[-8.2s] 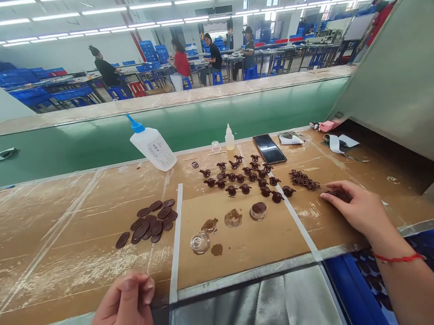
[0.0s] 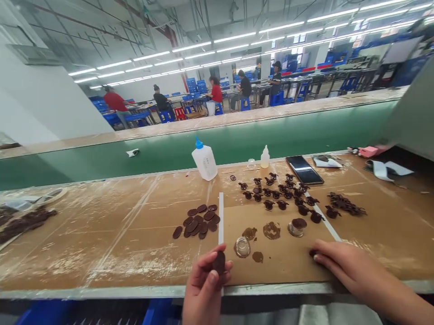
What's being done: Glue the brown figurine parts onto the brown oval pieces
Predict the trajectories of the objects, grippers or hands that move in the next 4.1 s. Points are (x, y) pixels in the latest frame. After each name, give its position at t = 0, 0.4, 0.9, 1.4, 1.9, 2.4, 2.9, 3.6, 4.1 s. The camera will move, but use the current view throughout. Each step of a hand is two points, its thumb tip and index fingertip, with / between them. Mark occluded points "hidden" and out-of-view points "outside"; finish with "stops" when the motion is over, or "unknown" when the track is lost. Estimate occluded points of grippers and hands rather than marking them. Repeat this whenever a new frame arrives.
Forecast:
brown horse figurine: (314, 254) (318, 252) (325, 247) (303, 221) (300, 222) (299, 222) (297, 221) (299, 221) (301, 221)
brown oval piece: (219, 263) (215, 259) (213, 256) (211, 247) stops
left hand: (221, 269)/(216, 258) (214, 264)/(209, 251) (213, 259)/(209, 246) (209, 252)/(207, 239) stops
right hand: (316, 256)/(314, 257) (316, 254)/(315, 250) (324, 249)/(315, 246) (306, 219)/(303, 218) (304, 221)/(301, 220) (303, 220)/(298, 220) (300, 220)/(297, 220) (301, 220)/(294, 217) (300, 220)/(306, 215)

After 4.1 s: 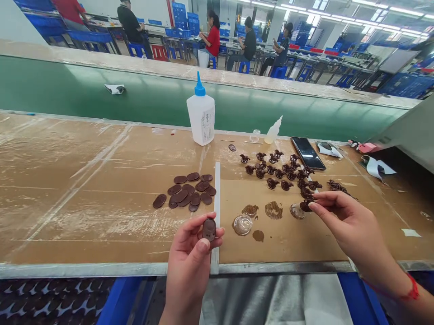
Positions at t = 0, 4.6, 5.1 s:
right hand: (310, 203)/(312, 198) (386, 212)/(345, 202) unknown

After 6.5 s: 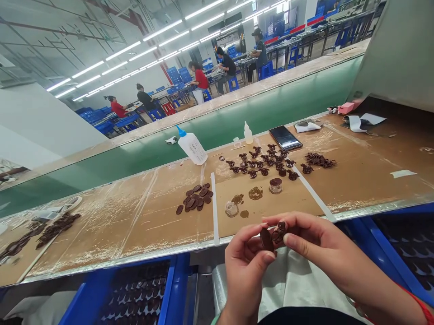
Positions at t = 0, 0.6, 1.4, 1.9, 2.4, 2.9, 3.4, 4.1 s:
left hand: (275, 255)/(261, 229) (279, 256)/(263, 231) (280, 255)/(264, 232) (281, 253)/(265, 232) (275, 248)/(261, 231) (275, 256)/(261, 239) stops
right hand: (279, 233)/(268, 230) (276, 239)/(278, 244) (274, 242)/(270, 244) (276, 240)/(277, 244) (277, 244)/(283, 242) (276, 248)/(284, 248) stops

